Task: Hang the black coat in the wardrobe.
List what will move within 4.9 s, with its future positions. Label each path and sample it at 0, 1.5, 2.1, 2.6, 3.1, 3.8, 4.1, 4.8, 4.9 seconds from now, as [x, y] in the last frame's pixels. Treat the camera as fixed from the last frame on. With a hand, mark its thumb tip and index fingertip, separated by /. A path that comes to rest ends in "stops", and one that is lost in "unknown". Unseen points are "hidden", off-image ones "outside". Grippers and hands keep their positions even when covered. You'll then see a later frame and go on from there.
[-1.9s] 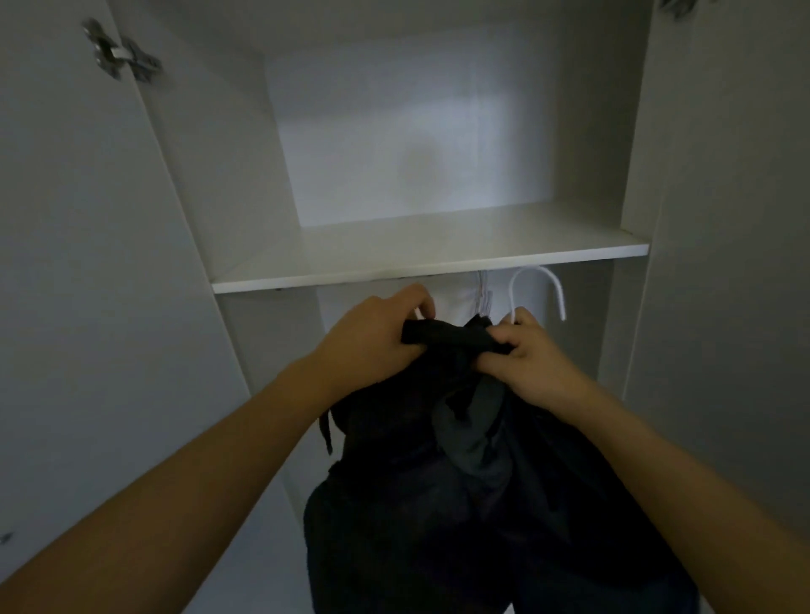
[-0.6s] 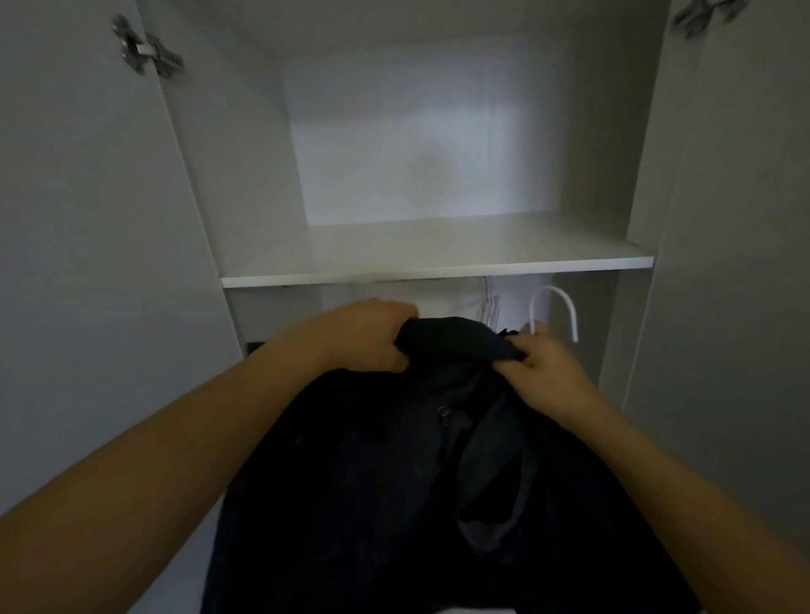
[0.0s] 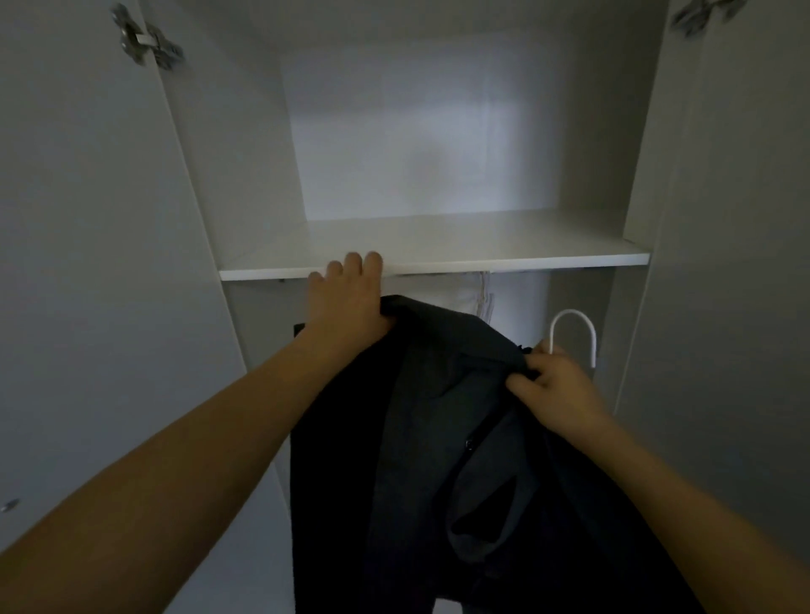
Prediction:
black coat: [462, 475] [477, 489] [484, 490] [462, 501] [487, 515] [491, 499] stops
white hanger: [557, 329] [556, 356] [574, 313] [504, 356] [561, 360] [540, 333] [545, 337] [560, 341] [547, 333]
left hand: [395, 308]/[370, 272] [383, 324]/[385, 311] [442, 359]/[426, 375] [394, 333]/[413, 344] [385, 375]/[412, 357] [427, 363]/[437, 335] [456, 363]/[456, 369] [468, 376]/[458, 386] [461, 386]/[456, 387]
right hand: [507, 378]/[517, 395] [481, 401]/[488, 391] [509, 320]/[492, 344] [453, 416]/[448, 386] [498, 387]/[492, 370] [485, 366]/[489, 390] [496, 371]/[492, 381] [510, 354]/[493, 368] [515, 354]/[500, 359]

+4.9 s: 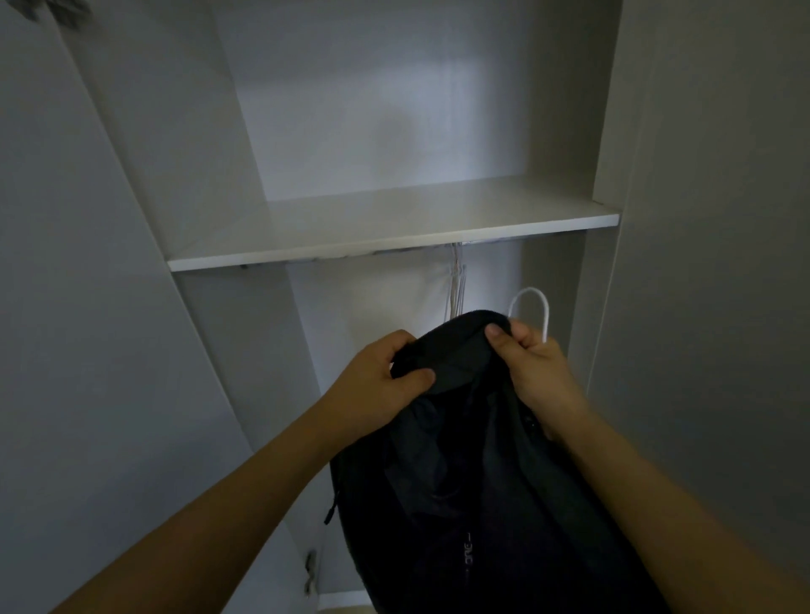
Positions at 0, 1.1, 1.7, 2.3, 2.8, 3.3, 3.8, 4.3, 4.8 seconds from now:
black coat: [475, 481] [478, 473] [483, 492] [489, 484] [481, 481] [488, 481] [486, 485] [485, 497] [483, 509]
white hanger: [519, 304] [520, 308] [532, 328] [537, 318] [524, 320] [516, 320] [522, 314] [509, 331] [501, 342]
left hand: [433, 365]/[428, 367] [323, 328]/[340, 308] [353, 337]/[367, 337] [442, 331]/[435, 316] [443, 322]/[424, 328] [441, 327]/[450, 319] [442, 333]/[450, 325] [440, 329]/[444, 317] [461, 342]/[460, 339]
right hand: [487, 327]/[472, 334] [485, 316]/[475, 335] [492, 328]/[509, 365] [506, 322]/[529, 357] [483, 329]/[477, 344] [485, 318]/[486, 351] [495, 316]/[486, 339] [472, 350]/[471, 370] [464, 369]/[470, 392]

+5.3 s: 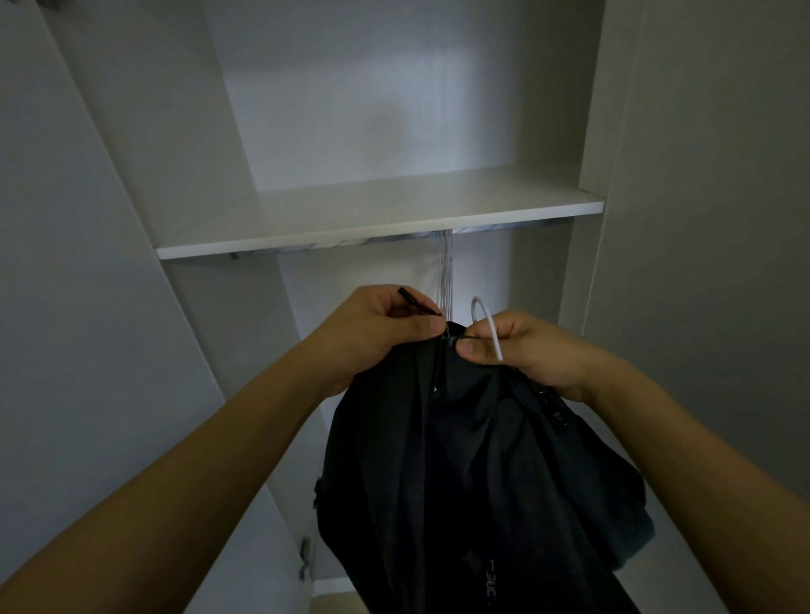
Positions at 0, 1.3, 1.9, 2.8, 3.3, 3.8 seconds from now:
black coat: [471, 479] [476, 454] [483, 433] [465, 437] [459, 437] [482, 459]
white hanger: [487, 322] [503, 287] [498, 255] [479, 349] [493, 317] [492, 312]
left hand: [444, 323]/[444, 319] [421, 371]/[430, 380] [463, 338]/[440, 371] [407, 249]/[417, 274] [335, 251]/[345, 266] [450, 344]/[457, 363]
right hand: [453, 348]/[458, 370] [466, 295]/[460, 309] [470, 257]/[460, 269] [443, 351]/[457, 362] [463, 326]/[470, 335] [470, 325]/[473, 331]

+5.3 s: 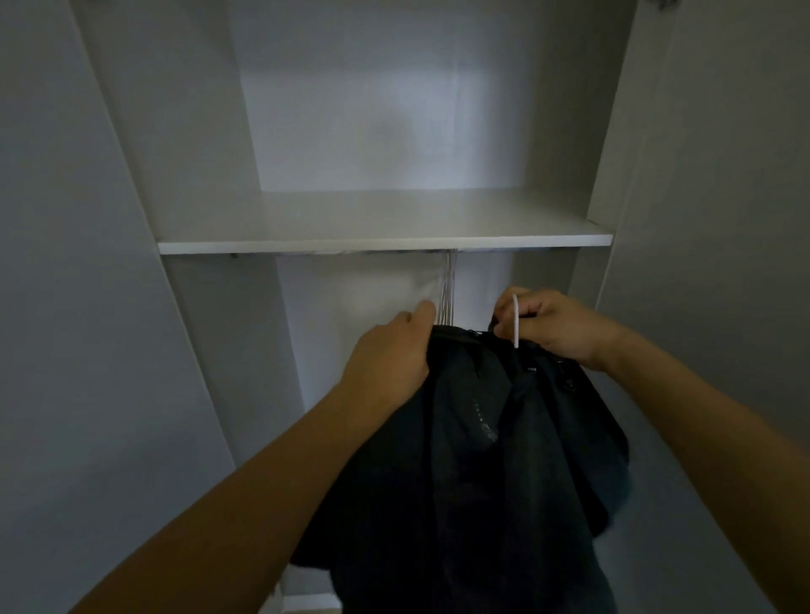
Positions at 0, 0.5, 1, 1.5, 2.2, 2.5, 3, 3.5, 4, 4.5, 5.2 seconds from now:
black coat: [468, 475] [439, 478] [483, 497] [432, 487] [403, 503] [412, 501] [413, 493] [413, 491] [421, 500] [406, 499] [413, 493]
white hanger: [516, 320] [493, 303] [511, 325] [537, 334] [490, 357] [496, 359] [500, 381] [490, 395] [501, 401] stops
left hand: [423, 342]/[426, 332] [445, 348]/[457, 353] [461, 370]/[460, 394] [404, 335]/[408, 355] [388, 359]/[389, 365] [398, 362]/[401, 371] [398, 358]/[395, 364] [406, 344]/[406, 350] [411, 351]/[414, 363] [404, 341]/[405, 347] [385, 363]/[396, 359]
right hand: [495, 335]/[503, 341] [464, 314]/[477, 327] [481, 339]/[494, 350] [518, 328]/[500, 339] [494, 318]/[494, 344] [501, 307]/[497, 324] [458, 344]/[444, 346] [422, 363]/[430, 368] [452, 367]/[465, 379] [446, 350]/[450, 364] [440, 345]/[448, 364]

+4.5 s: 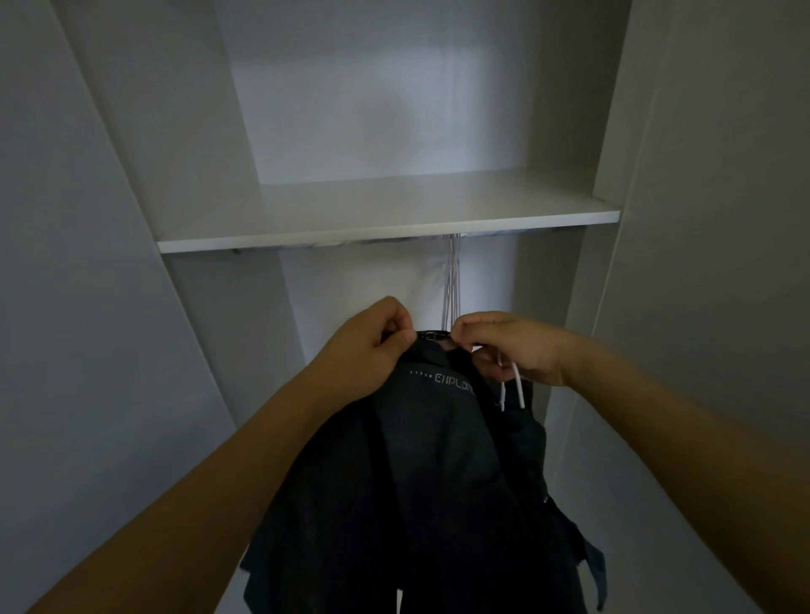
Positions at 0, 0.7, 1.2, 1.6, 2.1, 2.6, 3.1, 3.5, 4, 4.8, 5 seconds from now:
black coat: [418, 487] [424, 481] [440, 491] [454, 489] [432, 475] [420, 469] [434, 476] [445, 481] [445, 480] [449, 471] [447, 473]
white hanger: [510, 386] [507, 387] [514, 378] [520, 366] [528, 374] [491, 346] [465, 365] [482, 376] [484, 373] [493, 358] [495, 337]
left hand: [409, 329]/[410, 336] [391, 353]/[402, 348] [409, 361]/[422, 355] [392, 374]/[420, 374] [395, 347]/[405, 346] [437, 376]/[440, 362] [402, 411]/[389, 385] [417, 429]/[434, 406] [414, 460]/[448, 414] [369, 486]/[403, 471] [391, 316]/[409, 299]
right hand: [453, 336]/[457, 350] [446, 332]/[455, 351] [459, 316]/[479, 327] [460, 304]/[484, 320] [479, 305]/[500, 323] [437, 281]/[455, 299] [421, 315]/[433, 327] [446, 316]/[464, 327] [450, 310]/[463, 326] [449, 277]/[472, 291] [439, 279]/[468, 293]

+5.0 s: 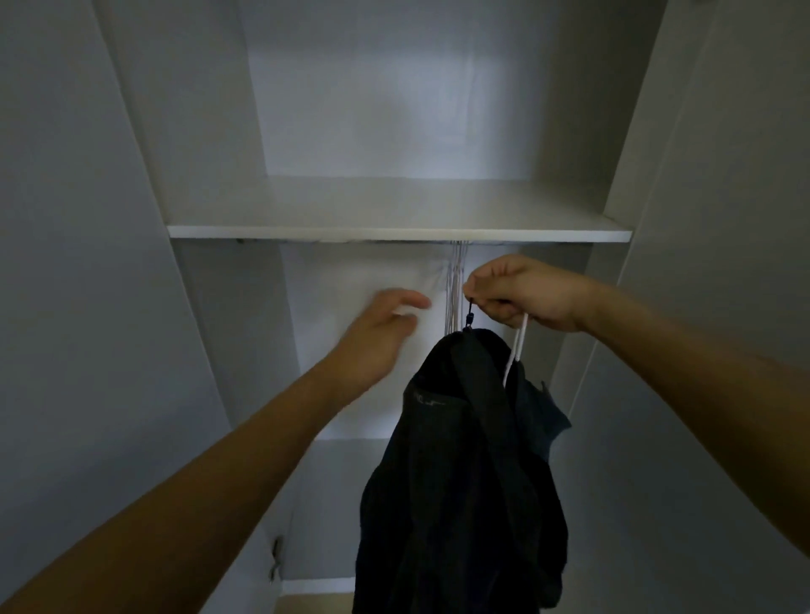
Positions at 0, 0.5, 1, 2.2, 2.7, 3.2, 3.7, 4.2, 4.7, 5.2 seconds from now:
black coat: [462, 481] [448, 459] [462, 474] [439, 464] [427, 462] [438, 469] [477, 476] [487, 470] [497, 472] [367, 481]
white hanger: [516, 348] [543, 356] [521, 346] [521, 349] [511, 354] [506, 339] [508, 349] [506, 329] [494, 317] [388, 348]
left hand: [412, 320]/[431, 304] [424, 305]/[443, 308] [440, 335]/[444, 336] [395, 367]/[420, 379] [372, 350]/[390, 359] [441, 365]/[458, 334] [444, 372]/[447, 380] [391, 344]/[414, 344] [437, 346]/[418, 358] [308, 402]/[318, 392]
right hand: [463, 287]/[492, 303] [498, 312]/[509, 334] [471, 293]/[498, 308] [475, 300]/[509, 312] [467, 318]/[492, 329] [462, 291]/[490, 300] [463, 301]/[490, 313] [491, 226]/[488, 243] [488, 230]/[478, 236] [379, 306]/[412, 314]

